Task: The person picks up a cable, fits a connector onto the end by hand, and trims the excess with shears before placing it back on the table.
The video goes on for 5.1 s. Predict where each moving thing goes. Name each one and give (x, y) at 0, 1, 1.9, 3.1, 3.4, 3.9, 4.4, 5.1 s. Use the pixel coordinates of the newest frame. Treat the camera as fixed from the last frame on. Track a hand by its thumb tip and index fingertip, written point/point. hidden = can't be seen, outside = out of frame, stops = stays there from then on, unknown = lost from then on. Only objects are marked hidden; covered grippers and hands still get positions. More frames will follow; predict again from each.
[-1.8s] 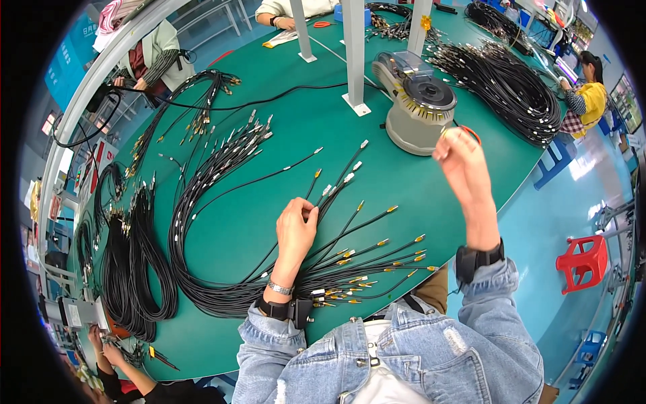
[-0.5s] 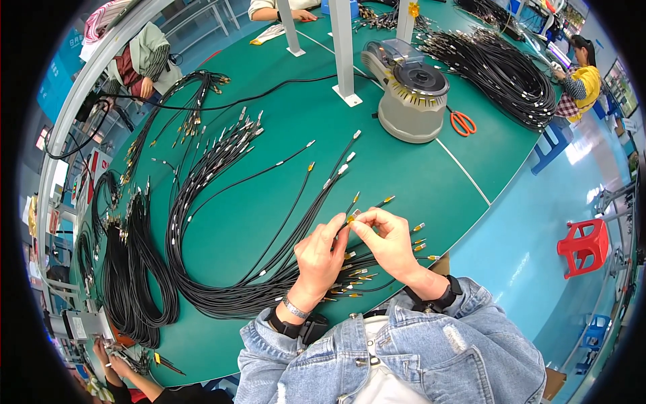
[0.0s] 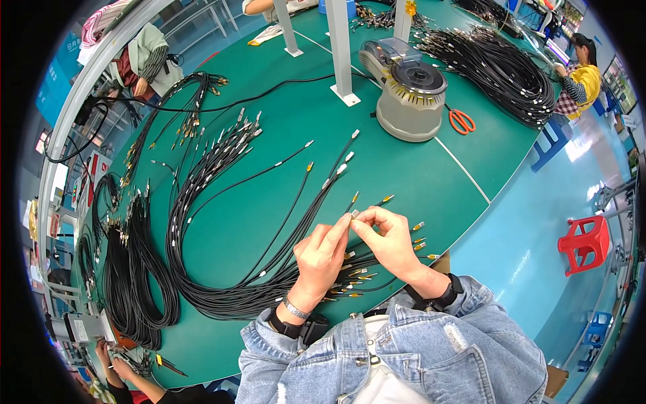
black cable with metal connector: (349, 219) (340, 222) (341, 224) (340, 230) (335, 232) (344, 221) hidden hidden
small piece of yellow tape: (351, 220) (345, 219) (345, 221) (343, 228) (337, 230) (345, 220) hidden hidden
left hand: (341, 228)/(348, 216) (339, 226)/(338, 216) (336, 225)/(339, 227) (338, 230)/(344, 243) (331, 230)/(341, 247) (343, 227)/(347, 237) (314, 212)/(309, 203) (314, 207)/(310, 207)
right hand: (355, 224)/(354, 224) (353, 225)/(349, 218) (351, 224)/(349, 224) (347, 227)/(345, 230) (337, 230)/(335, 233) (357, 207)/(347, 212) (437, 96)/(434, 100) (420, 155)/(416, 160)

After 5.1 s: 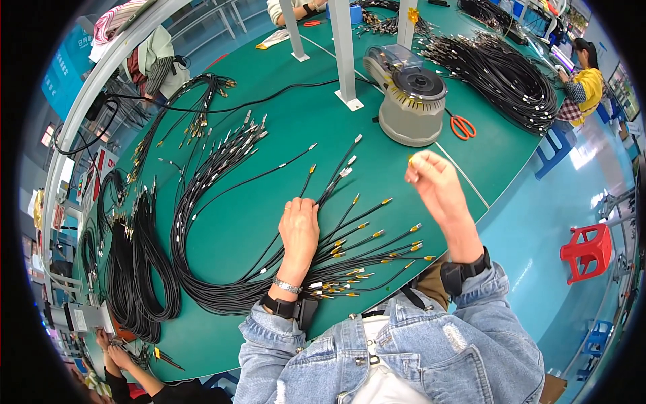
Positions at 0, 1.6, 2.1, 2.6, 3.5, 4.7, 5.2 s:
orange-handled scissors: (460, 125) (460, 125) (460, 125) (460, 125) (460, 125) (401, 248) (399, 250)
black cable with metal connector: (323, 199) (359, 219) (360, 219) (370, 213) (351, 219) (358, 244) (357, 245)
small piece of yellow tape: (411, 159) (368, 214) (370, 213) (370, 213) (359, 213) (371, 242) (371, 243)
left hand: (316, 208)/(312, 208) (361, 223)/(353, 216) (361, 223)/(354, 218) (362, 225)/(361, 215) (353, 224)/(350, 216) (352, 247)/(346, 245) unknown
right hand: (417, 159)/(414, 164) (371, 219)/(373, 219) (371, 219)/(374, 219) (372, 218)/(374, 219) (406, 179)/(405, 172) (399, 255)/(389, 227) (401, 250)/(387, 230)

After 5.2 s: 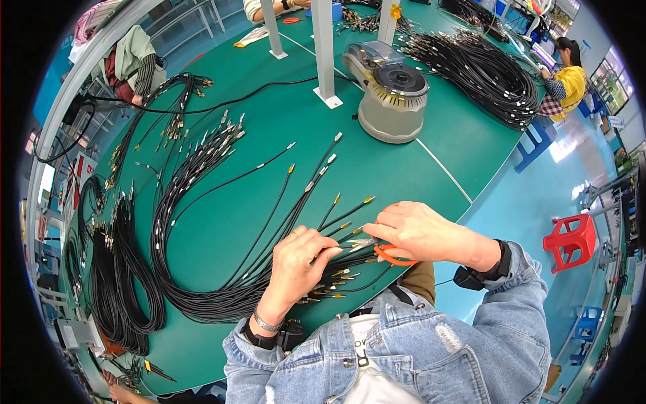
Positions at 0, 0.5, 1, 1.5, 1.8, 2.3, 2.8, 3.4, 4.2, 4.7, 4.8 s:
orange-handled scissors: (386, 250) (388, 250) (389, 250) (392, 247) (413, 185) (436, 165) stops
black cable with metal connector: (341, 246) (341, 247) (341, 246) (341, 244) (335, 241) (330, 230) (329, 225) (330, 225) (334, 230) stops
small piece of yellow tape: (355, 243) (355, 244) (356, 244) (356, 241) (355, 238) (339, 228) (336, 221) stops
right hand: (386, 249)/(371, 230) (389, 250)/(382, 234) (389, 251)/(380, 234) (388, 246)/(385, 231) (413, 191)/(411, 174) (393, 187)/(392, 169) (339, 231)/(340, 220) (343, 227)/(345, 225) (342, 224)/(339, 225) (343, 219)/(336, 222) (341, 216)/(335, 222)

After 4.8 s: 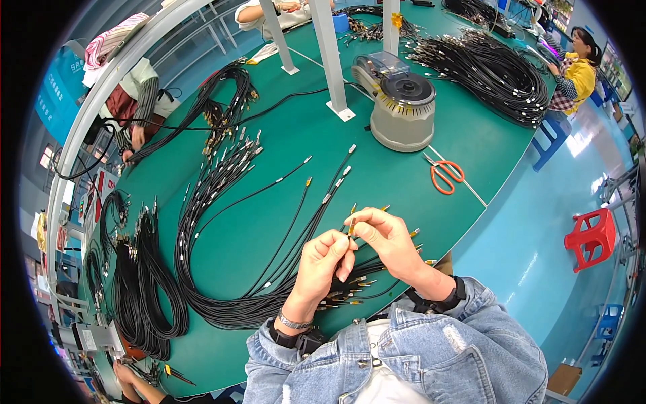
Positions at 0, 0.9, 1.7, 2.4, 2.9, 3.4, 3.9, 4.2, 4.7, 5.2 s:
black cable with metal connector: hidden hidden (319, 210) (329, 223) (335, 230) (336, 230) (344, 224) stops
small piece of yellow tape: hidden hidden (407, 110) (363, 172) (342, 226) (343, 223) (345, 225) stops
left hand: (344, 238)/(353, 251) (323, 228)/(319, 218) (313, 216)/(308, 216) (330, 225)/(325, 224) (335, 232)/(327, 219) (336, 233)/(328, 218) (338, 233)/(339, 218) stops
right hand: (355, 226)/(349, 232) (417, 138)/(411, 138) (411, 109)/(408, 114) (369, 180)/(370, 181) (347, 231)/(351, 235) (348, 229)/(351, 232) (347, 229)/(351, 232) (348, 230)/(351, 233) (349, 234)/(348, 236) (352, 235)/(350, 237)

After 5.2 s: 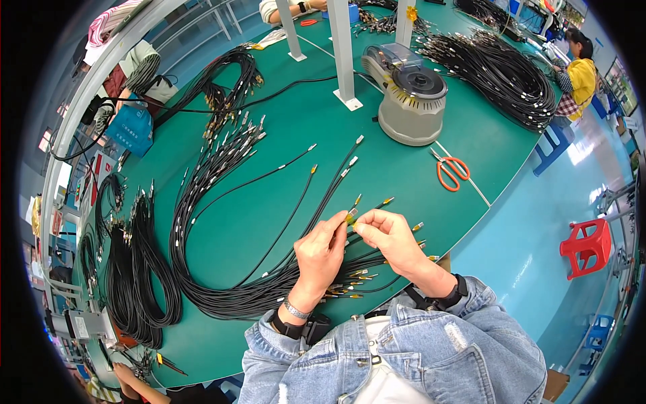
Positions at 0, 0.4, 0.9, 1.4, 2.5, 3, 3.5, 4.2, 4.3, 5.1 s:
black cable with metal connector: (346, 219) (346, 222) (346, 226) (343, 224) (347, 239) (344, 232) (338, 228) hidden hidden hidden
small piece of yellow tape: (350, 220) (350, 220) (350, 224) (348, 222) (349, 237) (345, 230) (340, 223) hidden hidden hidden
small piece of yellow tape: hidden hidden hidden hidden hidden hidden hidden (412, 102) (412, 102) (399, 170)
left hand: (343, 225)/(344, 213) (344, 226)/(343, 215) (346, 228)/(348, 224) (341, 226)/(341, 225) (342, 236)/(347, 253) (340, 229)/(347, 246) (333, 224)/(339, 245) (340, 223)/(338, 216) (338, 221)/(335, 214) (327, 201)/(324, 198)

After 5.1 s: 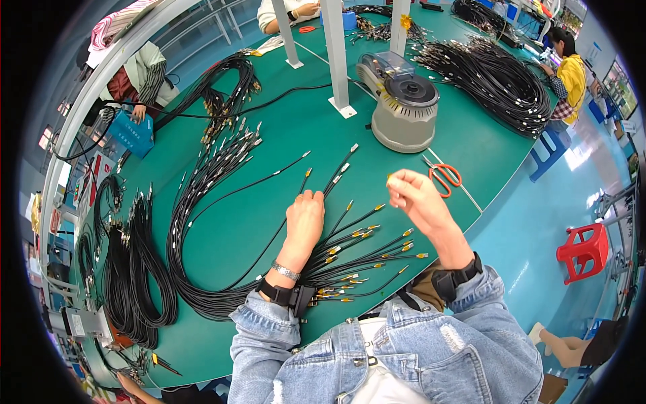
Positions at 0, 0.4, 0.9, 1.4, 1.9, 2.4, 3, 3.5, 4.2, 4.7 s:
black cable with metal connector: hidden (326, 191) (330, 178) (334, 192) (351, 210) (363, 225) (369, 225) (372, 223) (374, 223) (364, 219)
small piece of yellow tape: (389, 177) (391, 204) (391, 208) (389, 211) (377, 228) (368, 226) (371, 224) (372, 225) (373, 225) (364, 221)
left hand: (320, 207)/(317, 203) (323, 211)/(322, 208) (326, 198)/(324, 187) (326, 197)/(324, 193) (357, 214)/(351, 211) (359, 227)/(359, 221) (361, 230)/(363, 222) (360, 232)/(365, 224) (358, 232)/(368, 224) (354, 226)/(360, 216)
right hand: (392, 181)/(391, 187) (396, 208)/(394, 213) (395, 211)/(393, 217) (393, 214)/(392, 219) (380, 226)/(377, 228) (372, 231)/(370, 231) (373, 227)/(372, 232) (374, 228)/(372, 232) (374, 229)/(370, 230) (379, 226)/(370, 221)

